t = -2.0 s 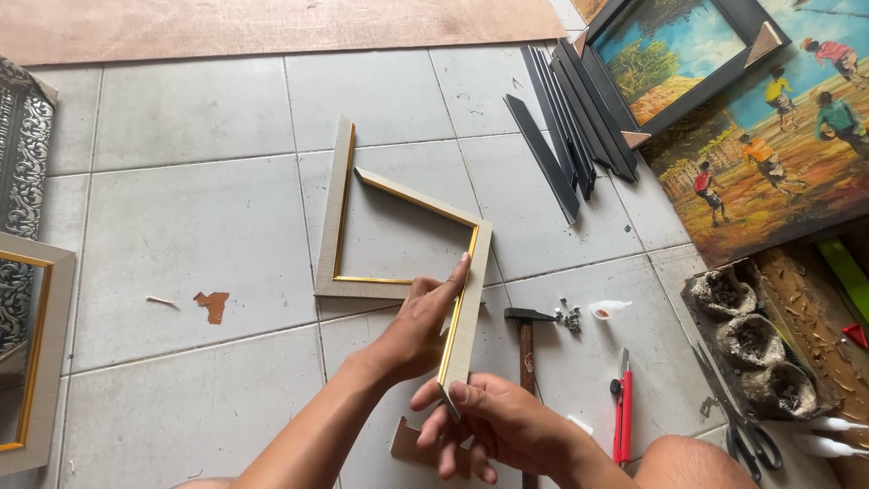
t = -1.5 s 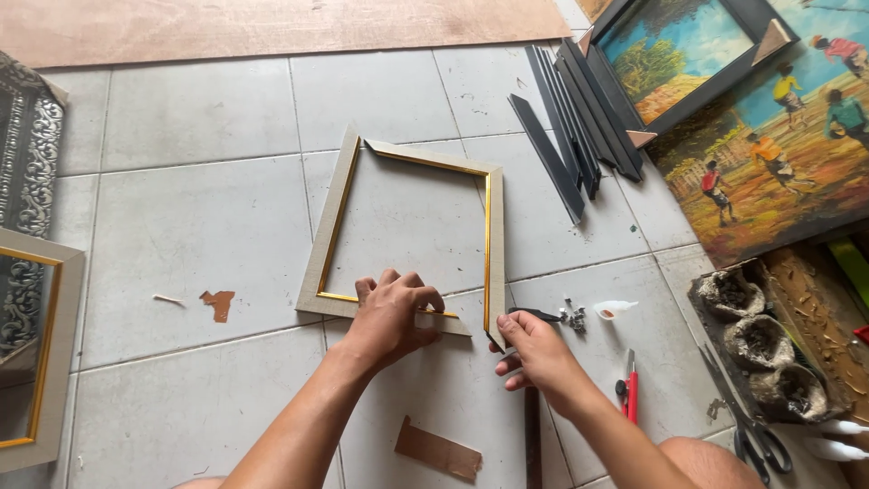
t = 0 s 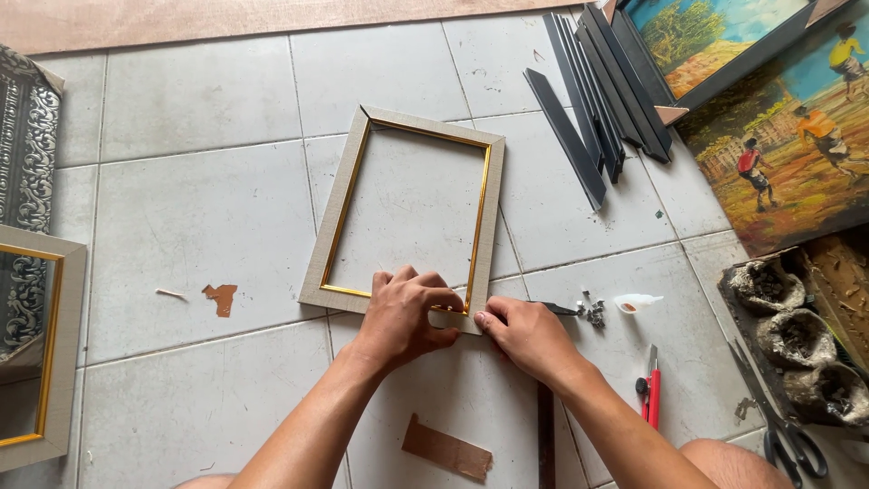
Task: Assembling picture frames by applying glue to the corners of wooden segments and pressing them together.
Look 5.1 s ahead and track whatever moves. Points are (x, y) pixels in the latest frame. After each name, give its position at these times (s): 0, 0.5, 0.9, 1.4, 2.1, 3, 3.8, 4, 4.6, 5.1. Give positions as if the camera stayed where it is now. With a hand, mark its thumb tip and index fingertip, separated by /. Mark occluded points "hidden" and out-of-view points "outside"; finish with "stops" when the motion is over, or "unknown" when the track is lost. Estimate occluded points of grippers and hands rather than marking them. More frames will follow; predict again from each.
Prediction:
beige L-shaped frame half with gold trim: (487, 228) (477, 227) (474, 226) (471, 227) (462, 219) (453, 216) stops
beige L-shaped frame half with gold trim: (338, 205) (326, 213) (321, 212) (317, 214) (308, 216) (301, 211) stops
small white glue bottle: (634, 303) (634, 303) (634, 303) (634, 303) (634, 303) (499, 327) stops
left hand: (454, 335)/(454, 318) (452, 332)/(450, 317) (458, 334)/(447, 316) (461, 340)/(475, 314) (456, 331)/(470, 306) stops
right hand: (483, 313)/(492, 336) (479, 312)/(489, 337) (477, 314)/(489, 336) (482, 325)/(485, 350) (701, 285)/(690, 305) (486, 348)/(494, 328) (500, 342)/(508, 344) stops

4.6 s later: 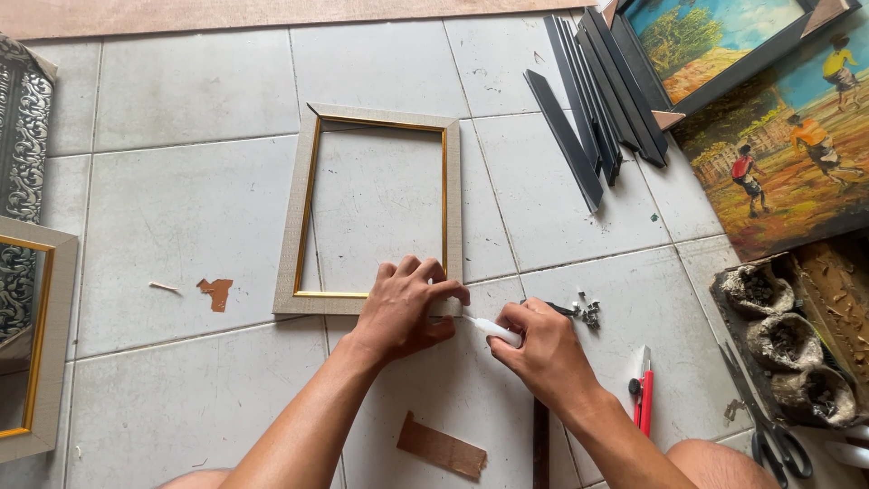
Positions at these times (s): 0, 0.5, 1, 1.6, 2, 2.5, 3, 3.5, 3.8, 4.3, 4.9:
small white glue bottle: (498, 331) (496, 331) (497, 331) (496, 330) (497, 329) (632, 280) stops
left hand: (449, 326)/(464, 304) (449, 325)/(464, 304) (450, 325)/(464, 305) (450, 324)/(464, 304) (451, 326)/(464, 305) (446, 322)/(463, 305) (448, 323)/(462, 304) (448, 322)/(460, 304) (450, 323)/(459, 306) (466, 295)/(462, 297) (396, 317)/(422, 294)
right hand: (497, 340)/(503, 342) (496, 340)/(506, 343) (496, 341)/(506, 343) (495, 338)/(505, 339) (497, 337)/(509, 338) (622, 286)/(634, 275) (514, 298)/(527, 282) (468, 321)/(475, 305) (493, 293)/(481, 326) (511, 303)/(495, 291) (490, 332)/(474, 312)

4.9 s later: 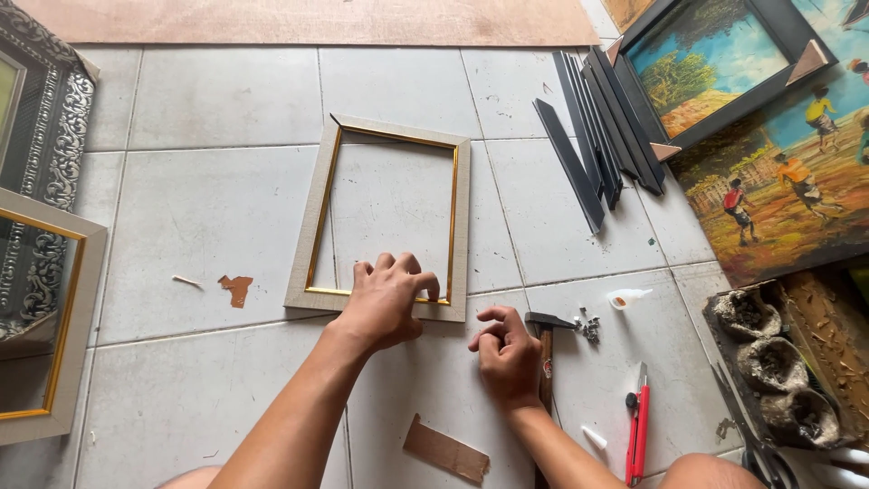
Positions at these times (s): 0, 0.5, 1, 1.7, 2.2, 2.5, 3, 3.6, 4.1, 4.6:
beige L-shaped frame half with gold trim: (460, 227) (473, 242) (470, 255) (310, 353) (306, 265) (333, 277) (332, 276) (329, 259) (335, 241) (341, 228)
beige L-shaped frame half with gold trim: (315, 209) (347, 175) (365, 163) (380, 214) (450, 223) (481, 269) (481, 267) (481, 267) (481, 249) (482, 243)
left hand: (406, 323)/(432, 302) (368, 300)/(414, 301) (375, 277)/(339, 237) (472, 346)/(433, 298) (397, 346)/(406, 310) (379, 372)/(379, 322) (450, 401)/(430, 407) (465, 382)/(452, 331) (464, 359)/(463, 333) (469, 353)/(460, 326)
right hand: (496, 342)/(481, 322) (501, 339)/(490, 321) (502, 292)/(488, 305) (466, 247)/(460, 217) (481, 313)/(484, 288) (488, 377)/(485, 347) (553, 371)/(540, 408) (508, 342)/(502, 345) (495, 329)/(496, 355) (490, 315)/(500, 347)

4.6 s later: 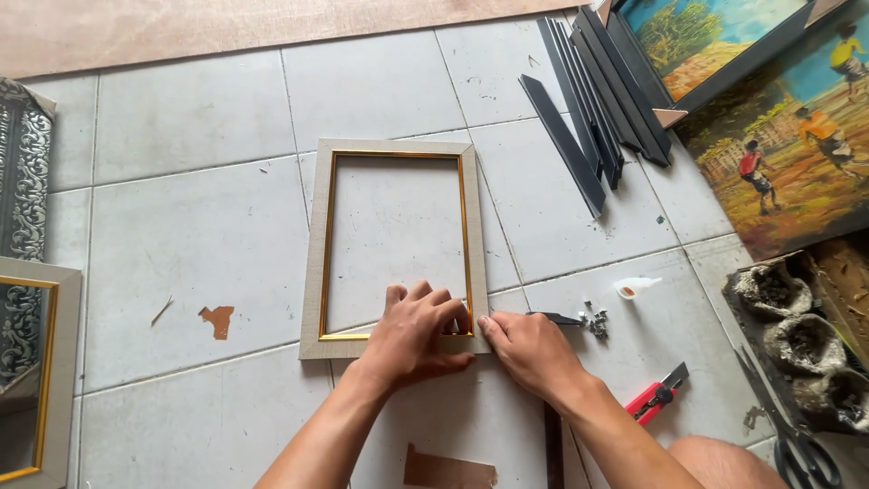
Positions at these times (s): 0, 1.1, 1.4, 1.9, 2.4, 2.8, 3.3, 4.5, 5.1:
left hand: (468, 359)/(457, 332) (464, 356)/(468, 331) (466, 356)/(463, 331) (461, 355)/(465, 328) (470, 358)/(485, 312) (472, 359)/(488, 314) (467, 357)/(485, 312) (472, 358)/(482, 322) (472, 358)/(483, 324)
right hand: (487, 318)/(501, 351) (486, 323)/(499, 353) (485, 325)/(499, 355) (484, 322)/(498, 356) (490, 325)/(501, 354) (489, 345)/(493, 367) (485, 347)/(495, 366) (492, 345)/(496, 368) (494, 341)/(494, 368)

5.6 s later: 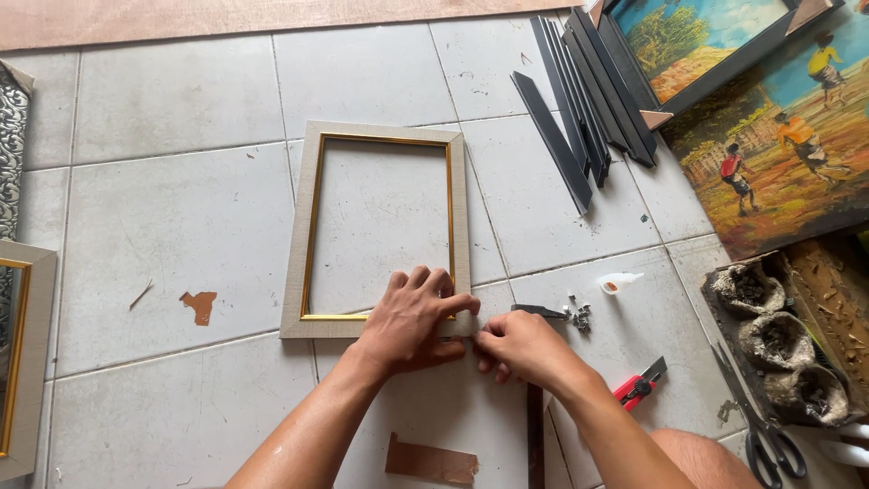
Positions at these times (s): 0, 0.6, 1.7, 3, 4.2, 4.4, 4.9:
beige L-shaped frame half with gold trim: (459, 230) (449, 221) stops
small white glue bottle: (618, 283) (618, 283) (499, 341) stops
right hand: (477, 338)/(481, 361) (601, 300)/(643, 274) (498, 352)/(510, 354) (498, 352)/(509, 353) (494, 348)/(512, 352) stops

